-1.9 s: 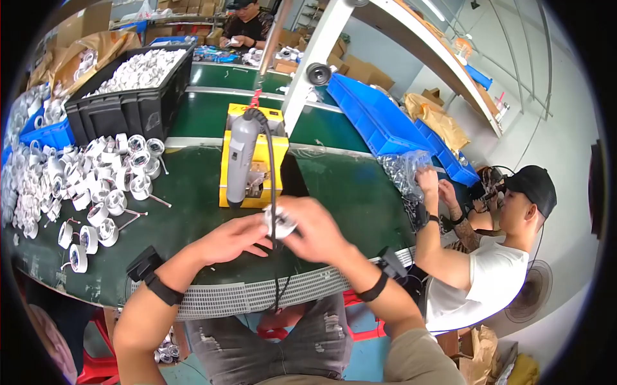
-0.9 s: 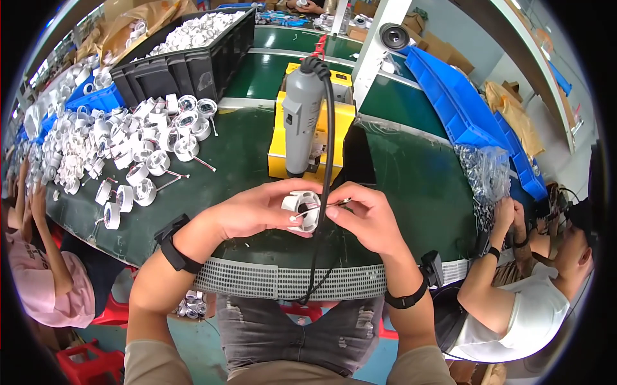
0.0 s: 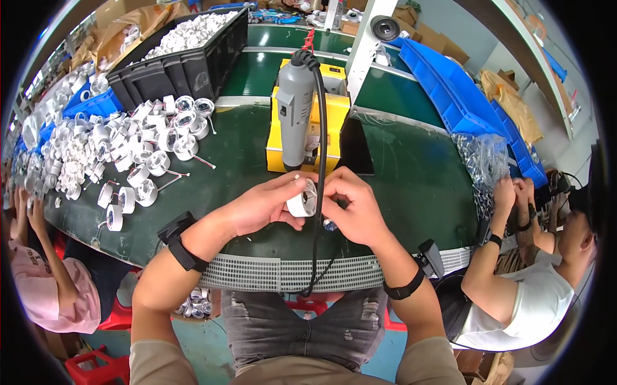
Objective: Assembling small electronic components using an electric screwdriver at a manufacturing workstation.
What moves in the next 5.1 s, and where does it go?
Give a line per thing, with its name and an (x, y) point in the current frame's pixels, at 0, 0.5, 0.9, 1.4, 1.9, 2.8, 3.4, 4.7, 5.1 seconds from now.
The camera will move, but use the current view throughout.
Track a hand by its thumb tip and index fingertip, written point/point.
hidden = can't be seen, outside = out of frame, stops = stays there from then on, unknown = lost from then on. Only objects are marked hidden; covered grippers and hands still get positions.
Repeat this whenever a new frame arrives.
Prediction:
grey electric screwdriver: (294, 112) (294, 112) (294, 112) (294, 112) (334, 98) (363, 87) (344, 118) (294, 107) (294, 107)
white round plastic housing: (302, 197) (307, 188) (314, 198) (315, 204) (304, 205) (300, 192) (300, 195) hidden hidden
small blue circuit board with wires: (330, 224) (334, 195) (322, 201) (315, 205) (304, 205) (299, 192) (300, 195) hidden hidden
left hand: (298, 174)/(319, 180) (299, 176)/(315, 161) (309, 190)/(324, 172) (318, 205)/(327, 176) (306, 201)/(310, 193) (300, 188)/(307, 182) (300, 188)/(309, 183) (279, 223)/(280, 212) (323, 226)/(325, 174)
right hand: (319, 205)/(323, 203) (340, 197)/(339, 190) (318, 200)/(329, 193) (318, 199)/(324, 183) (296, 132)/(311, 102) (328, 96)/(342, 83) (315, 130)/(327, 111) (407, 149)/(429, 138) (342, 161)/(363, 125)

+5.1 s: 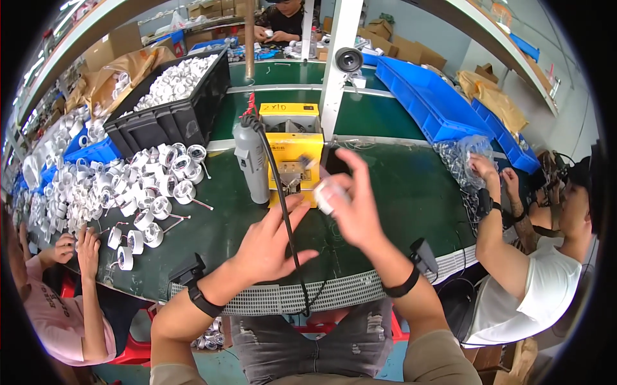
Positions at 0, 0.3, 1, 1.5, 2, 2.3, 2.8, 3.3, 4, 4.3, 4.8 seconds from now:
grey electric screwdriver: (252, 160) (252, 160) (252, 160) (252, 160) (252, 160) (252, 160) (252, 160) (252, 160) (252, 160) (252, 160) (338, 117)
white round plastic housing: (330, 196) (305, 229) (297, 233) (291, 225) (292, 223) (293, 223) (295, 227) (289, 222) (298, 226) (301, 226) (294, 225)
small blue circuit board with wires: hidden hidden hidden (327, 232) (326, 228) (331, 225) (338, 218) (314, 234) (300, 224) (301, 226) (294, 225)
left hand: (314, 251)/(308, 206) (299, 236)/(303, 203) (285, 225)/(299, 211) (276, 207)/(299, 202) (275, 208)/(301, 200) (275, 207)/(300, 196) (281, 217)/(302, 203) (271, 218)/(285, 208) (294, 223)/(299, 189) (304, 224)/(309, 209) (293, 219)/(300, 215)
right hand: (323, 191)/(340, 155) (295, 228)/(307, 179) (308, 220)/(302, 204) (313, 216)/(318, 230) (308, 232)/(312, 232) (311, 217)/(316, 225) (315, 219)/(319, 204) (310, 233)/(305, 229) (300, 228)/(308, 208) (310, 190)/(318, 165) (309, 123)/(321, 105)

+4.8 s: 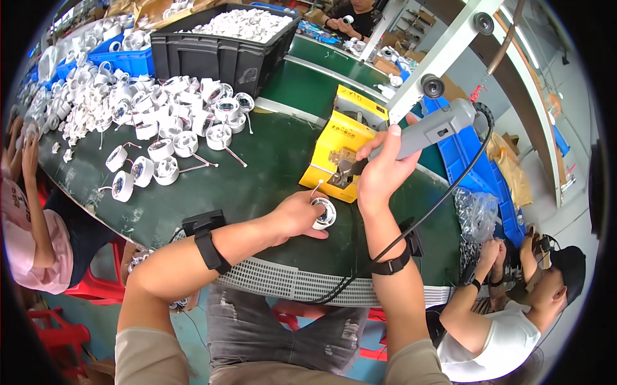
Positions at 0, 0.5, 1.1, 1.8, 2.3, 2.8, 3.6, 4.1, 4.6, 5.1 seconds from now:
grey electric screwdriver: (422, 135) (417, 129) (417, 130) (404, 159) (398, 164) (395, 167) (358, 139) (338, 144) (353, 136) (353, 136)
left hand: (326, 207)/(329, 205) (326, 207)/(330, 205) (323, 205)/(327, 203) (323, 203)/(328, 203) (323, 204)/(328, 204) (320, 201)/(323, 201) (288, 169)/(284, 166) (279, 154)/(277, 158) (300, 164)/(303, 163) (341, 218)/(357, 199)
right hand: (395, 127)/(405, 115) (392, 123)/(401, 116) (389, 125)/(396, 120) (369, 160)/(377, 145) (365, 166)/(372, 150) (355, 174)/(362, 153) (329, 160)/(353, 142) (311, 164)/(337, 148) (414, 189)/(432, 185) (373, 199)/(400, 178)

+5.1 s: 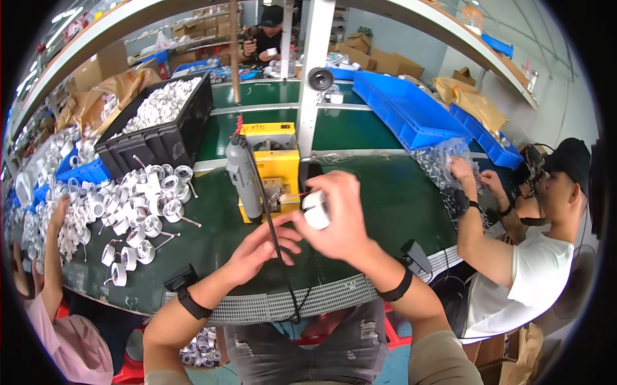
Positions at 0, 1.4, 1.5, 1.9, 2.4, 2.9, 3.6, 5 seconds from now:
grey electric screwdriver: (245, 178) (245, 178) (245, 178) (245, 178) (245, 178) (245, 178) (245, 178) (300, 134)
white round plastic housing: (316, 210) (266, 236) (264, 236) (270, 234) (269, 230) (265, 226) (279, 239) (285, 240)
small blue circuit board with wires: hidden (299, 245) (304, 242) (304, 239) (305, 234) (291, 228) (280, 240) (284, 240)
left hand: (272, 242)/(293, 217) (275, 244)/(272, 218) (264, 235)/(266, 213) (253, 220)/(272, 212) (249, 231)/(266, 218) (255, 232)/(253, 194) (267, 242)/(276, 205) (283, 235)/(289, 225)
right hand: (303, 212)/(313, 184) (291, 228)/(280, 218) (297, 226)/(289, 226) (288, 235)/(292, 235) (301, 236)/(304, 221) (297, 220)/(288, 215) (286, 236)/(292, 225) (300, 130)/(292, 131)

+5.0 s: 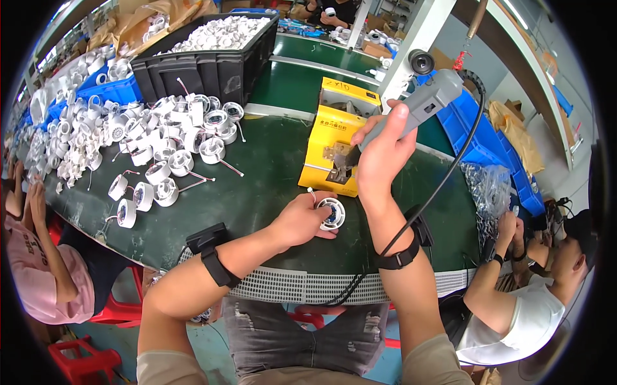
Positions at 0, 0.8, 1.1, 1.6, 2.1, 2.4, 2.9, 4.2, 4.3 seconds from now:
grey electric screwdriver: (410, 111) (404, 153) (402, 156) (396, 157) (391, 157) (400, 161) (373, 145) (342, 140) (338, 137)
white round plastic housing: (330, 214) (325, 207) (326, 208) (325, 208) (326, 208) (312, 204) hidden hidden hidden
small blue circuit board with wires: (329, 214) (326, 208) (326, 209) (325, 208) (326, 209) (311, 204) hidden hidden hidden
left hand: (331, 209)/(337, 199) (325, 202)/(331, 195) (325, 202)/(334, 198) (327, 201)/(333, 198) (325, 201)/(332, 199) (318, 199)/(323, 197) (236, 160)/(227, 133) (204, 172)/(199, 152) (165, 200)/(151, 180)
right hand: (404, 106)/(385, 103) (404, 154)/(378, 143) (403, 159)/(372, 145) (396, 164)/(367, 148) (382, 171)/(356, 150) (393, 171)/(370, 149) (354, 159)/(350, 148) (324, 162)/(331, 154) (322, 160)/(331, 152)

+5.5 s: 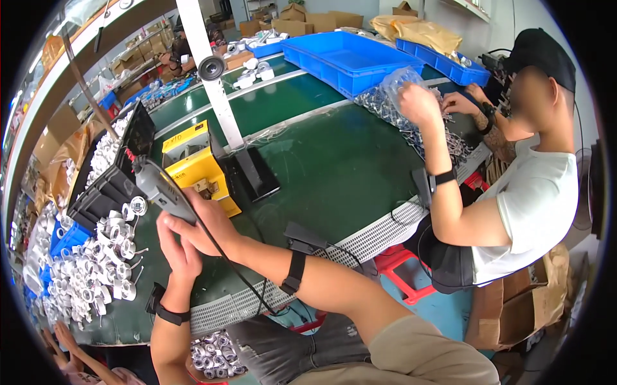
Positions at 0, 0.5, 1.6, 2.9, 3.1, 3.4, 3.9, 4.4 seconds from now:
white round plastic housing: hidden (301, 151) (222, 235) (221, 236) (215, 235) (205, 231) (208, 232) (219, 234)
small blue circuit board with wires: hidden hidden hidden hidden (257, 212) (246, 213) (229, 227) (226, 233)
left hand: (184, 226)/(175, 209) (193, 224)/(164, 205) (226, 235)/(233, 211) (217, 236)/(223, 211) (214, 235)/(221, 213) (204, 233)/(204, 207) (210, 242)/(212, 207) (224, 242)/(219, 208)
right hand: (168, 220)/(178, 200) (230, 139)/(245, 123) (226, 259)/(213, 224) (235, 232)/(240, 229) (237, 226)/(235, 212) (245, 217)/(239, 208) (232, 235)/(229, 222) (229, 234)/(224, 215)

